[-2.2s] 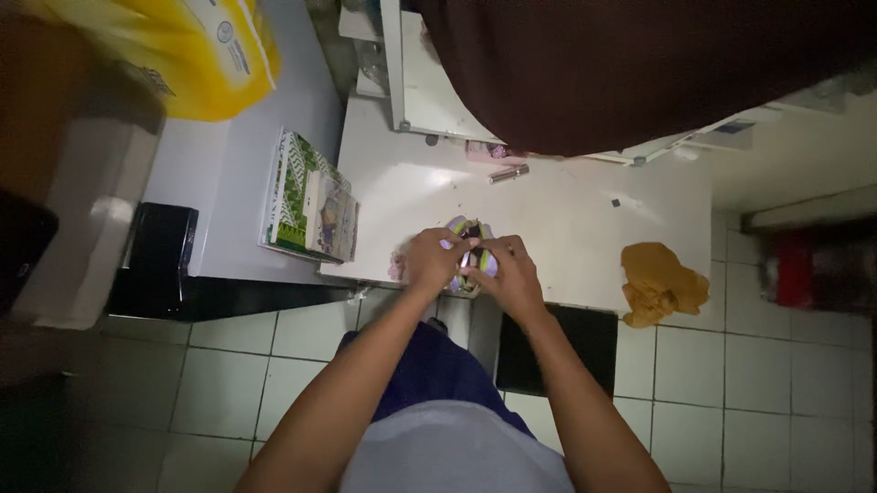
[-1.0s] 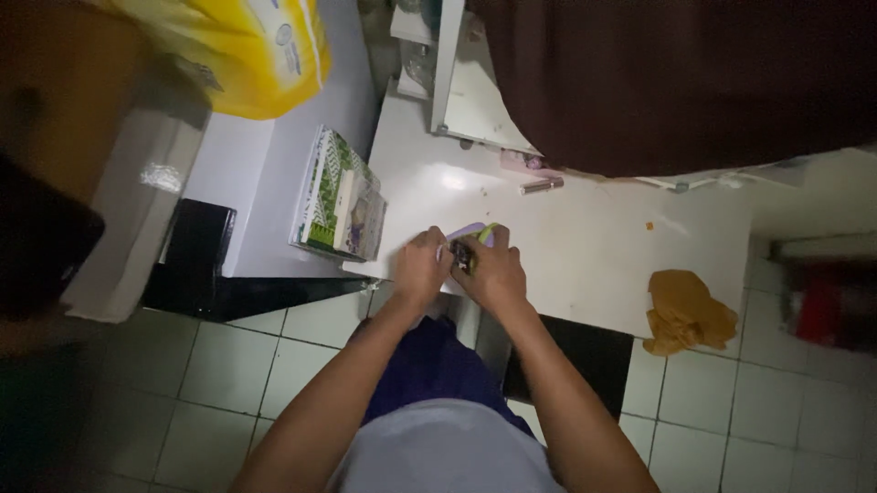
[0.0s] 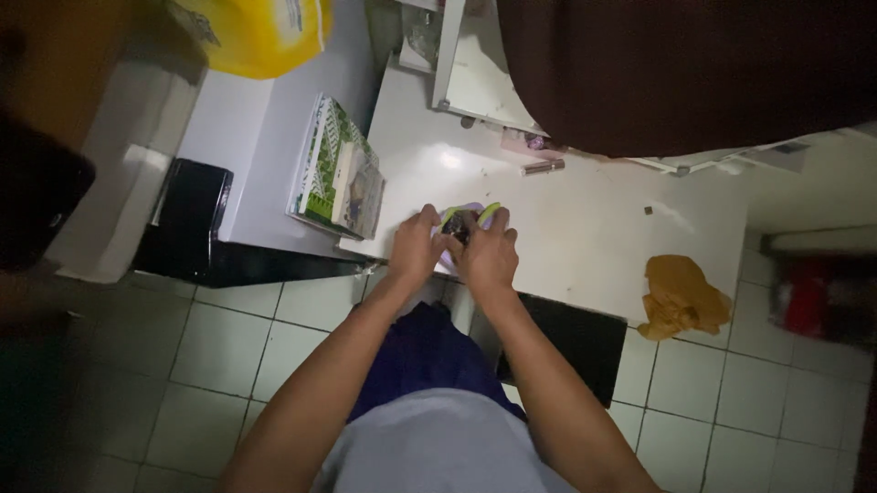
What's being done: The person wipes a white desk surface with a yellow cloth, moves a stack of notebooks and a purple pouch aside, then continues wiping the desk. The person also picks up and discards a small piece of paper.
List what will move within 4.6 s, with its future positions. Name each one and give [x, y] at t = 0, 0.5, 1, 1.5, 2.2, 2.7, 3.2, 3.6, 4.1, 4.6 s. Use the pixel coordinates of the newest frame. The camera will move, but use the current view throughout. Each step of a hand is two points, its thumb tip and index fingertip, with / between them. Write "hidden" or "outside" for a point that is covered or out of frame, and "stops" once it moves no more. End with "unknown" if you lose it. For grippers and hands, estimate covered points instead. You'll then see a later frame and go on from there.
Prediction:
purple pouch with green zipper and handle: [463, 230] [461, 233] [458, 235] [468, 237] [485, 230] [485, 226] [499, 220] [507, 219] [505, 221] [499, 225]
left hand: [438, 235]/[437, 224] [445, 227]/[437, 212] [456, 234]/[446, 207] [464, 221]/[465, 225] [426, 214]/[434, 197] [441, 229]/[441, 222] [458, 206]/[459, 200] [466, 202]/[472, 199] [451, 208]/[452, 209] [452, 219]/[450, 225]
right hand: [443, 235]/[466, 221] [445, 242]/[456, 218] [458, 257]/[466, 214] [470, 229]/[485, 205] [526, 228]/[527, 210] [521, 219]/[525, 210] [536, 211]/[535, 211] [547, 216]/[541, 206] [507, 236]/[533, 214] [520, 239]/[519, 212]

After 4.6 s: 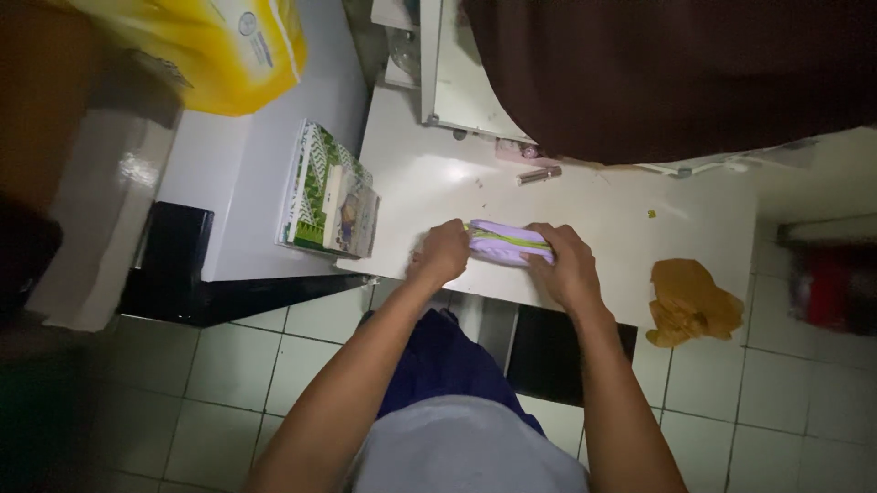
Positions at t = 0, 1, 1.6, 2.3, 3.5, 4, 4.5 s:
purple pouch with green zipper and handle: [508, 242] [500, 228] [495, 237] [494, 231] [505, 232] [494, 242] [486, 240]
left hand: [462, 236]/[459, 242] [489, 231]/[484, 230] [495, 240]/[490, 241] [502, 234]/[486, 238] [501, 262]/[514, 224] [481, 260]/[492, 234] [472, 260]/[475, 233]
right hand: [530, 256]/[528, 230] [501, 249]/[513, 208] [489, 245]/[499, 214] [495, 248]/[500, 236] [535, 243]/[538, 246] [538, 248]/[542, 249] [534, 240]/[536, 246]

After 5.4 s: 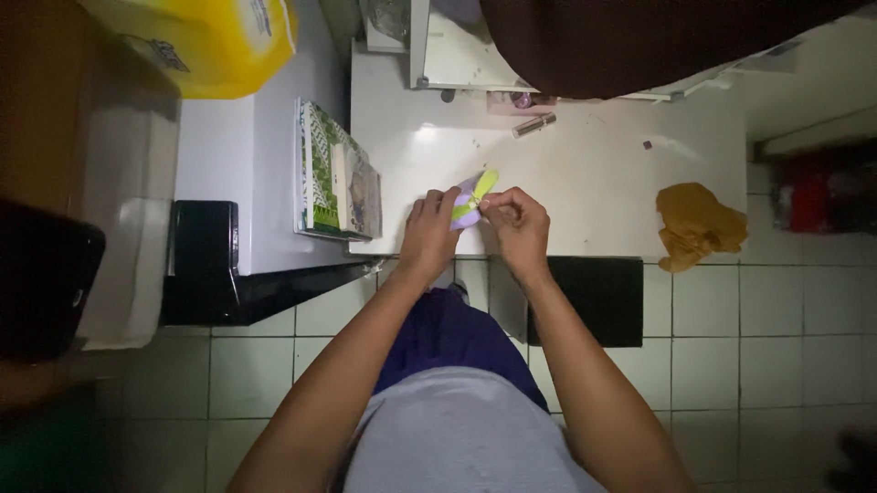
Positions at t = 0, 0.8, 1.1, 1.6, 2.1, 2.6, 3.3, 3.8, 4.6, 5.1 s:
purple pouch with green zipper and handle: [467, 201] [463, 209] [456, 230] [427, 218] [420, 203] [420, 172] [399, 141] [391, 103] [388, 71] [392, 66]
left hand: [458, 230]/[458, 191] [449, 225]/[455, 197] [443, 227]/[437, 195] [406, 206]/[395, 192] [416, 223]/[387, 204] [429, 208]/[404, 191] [410, 184]/[417, 182] [416, 165]/[397, 147] [420, 114]/[398, 108] [411, 103]/[386, 95]
right hand: [482, 204]/[486, 203] [485, 211]/[483, 199] [476, 195]/[493, 178] [452, 211]/[458, 208] [442, 205]/[452, 206] [442, 188]/[462, 167] [415, 185]/[427, 137] [409, 151]/[419, 113] [421, 118]/[416, 74] [417, 131]/[416, 80]

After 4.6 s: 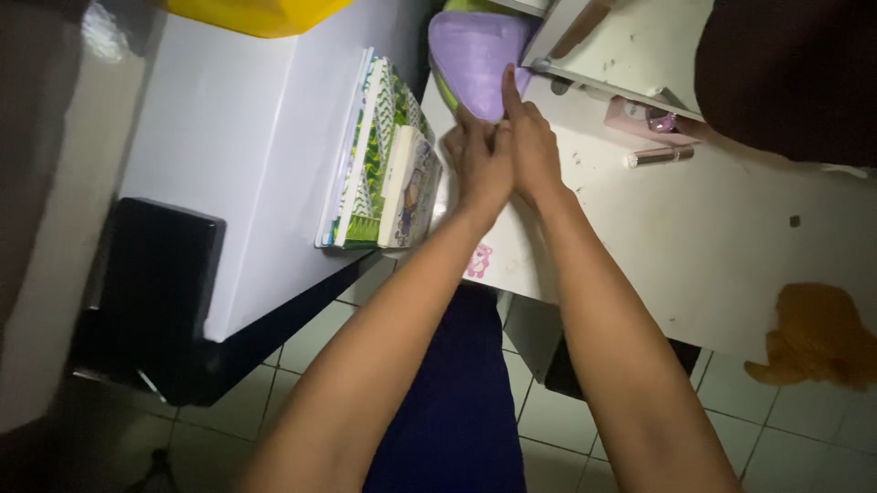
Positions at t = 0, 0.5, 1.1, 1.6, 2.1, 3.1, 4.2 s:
purple pouch with green zipper and handle: [478, 59] [490, 56] [404, 20] stops
metallic lipstick tube: [659, 156] [659, 156] [659, 156] [687, 165] [724, 243] [848, 205] [867, 147]
left hand: [504, 127]/[470, 106] [496, 110]/[458, 85] [545, 178]/[520, 126] [598, 205]/[589, 150] [662, 236]/[656, 186] [784, 211]/[802, 184] [810, 226]/[846, 167]
right hand: [499, 127]/[509, 64] [493, 150]/[512, 78] [628, 187]/[632, 172] [658, 185]/[659, 183] [690, 259]/[749, 237] [806, 214]/[835, 201] [812, 164]/[836, 155]

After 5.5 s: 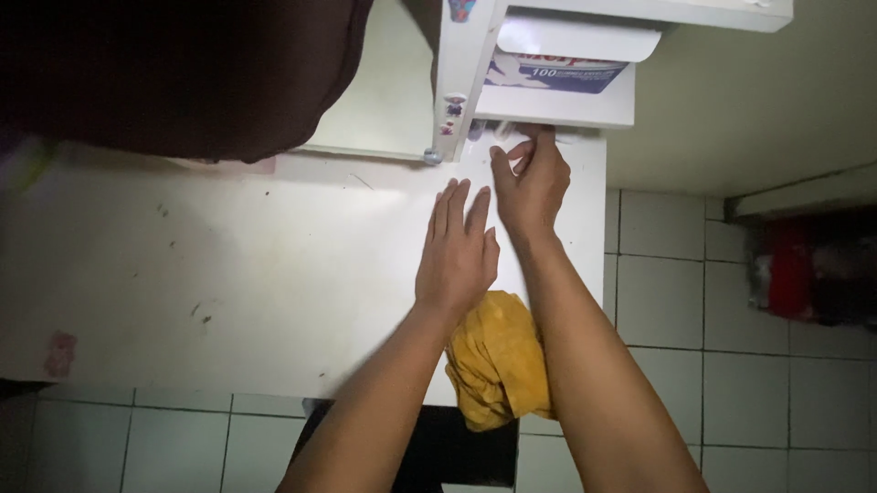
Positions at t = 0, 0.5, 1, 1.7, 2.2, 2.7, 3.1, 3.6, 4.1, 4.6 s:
small white paper scrap: hidden [490, 214] [474, 217] [472, 214] [472, 214] [567, 173] [615, 108] [617, 107] [585, 126] hidden
left hand: [492, 230]/[485, 189] [474, 239]/[478, 236] [436, 230]/[424, 211] [363, 192]/[339, 167] [367, 189]/[360, 202] [423, 221]/[425, 213] [541, 167]/[546, 164] [545, 147]/[550, 143] [538, 130]/[539, 126] [526, 157]/[522, 149]
right hand: [497, 152]/[520, 133] [490, 217]/[480, 198] [474, 220]/[475, 209] [473, 219]/[476, 212] [474, 218]/[476, 213] [558, 180]/[564, 178] [610, 115]/[622, 100] [619, 116]/[628, 98] [594, 131]/[588, 127] [574, 114]/[578, 117]

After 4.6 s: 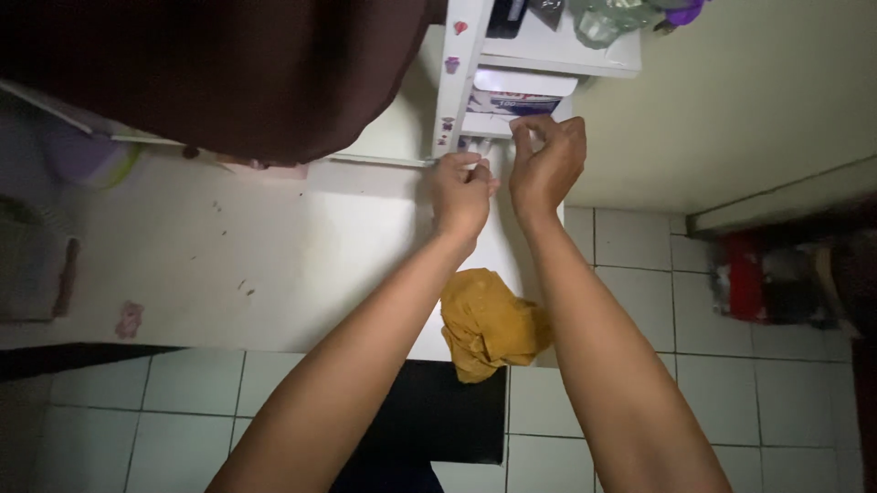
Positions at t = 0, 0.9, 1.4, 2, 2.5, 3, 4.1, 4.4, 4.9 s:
yellow cloth: [491, 325] [505, 229] [481, 299] [484, 313] [473, 332] [475, 224] [492, 224] [480, 276] [375, 291]
left hand: [482, 164]/[481, 159] [427, 281]/[415, 245] [414, 286]/[409, 237] [408, 279]/[399, 238] [418, 276]/[406, 237] [431, 280]/[411, 243] [428, 281]/[407, 245] [410, 286]/[403, 256] [277, 309]/[249, 289]
right hand: [516, 129]/[517, 131] [504, 251]/[518, 221] [443, 313]/[464, 269] [451, 325]/[466, 277] [442, 345]/[455, 300] [443, 232]/[461, 199] [456, 233]/[476, 198] [406, 285]/[423, 255] [314, 333]/[336, 285]

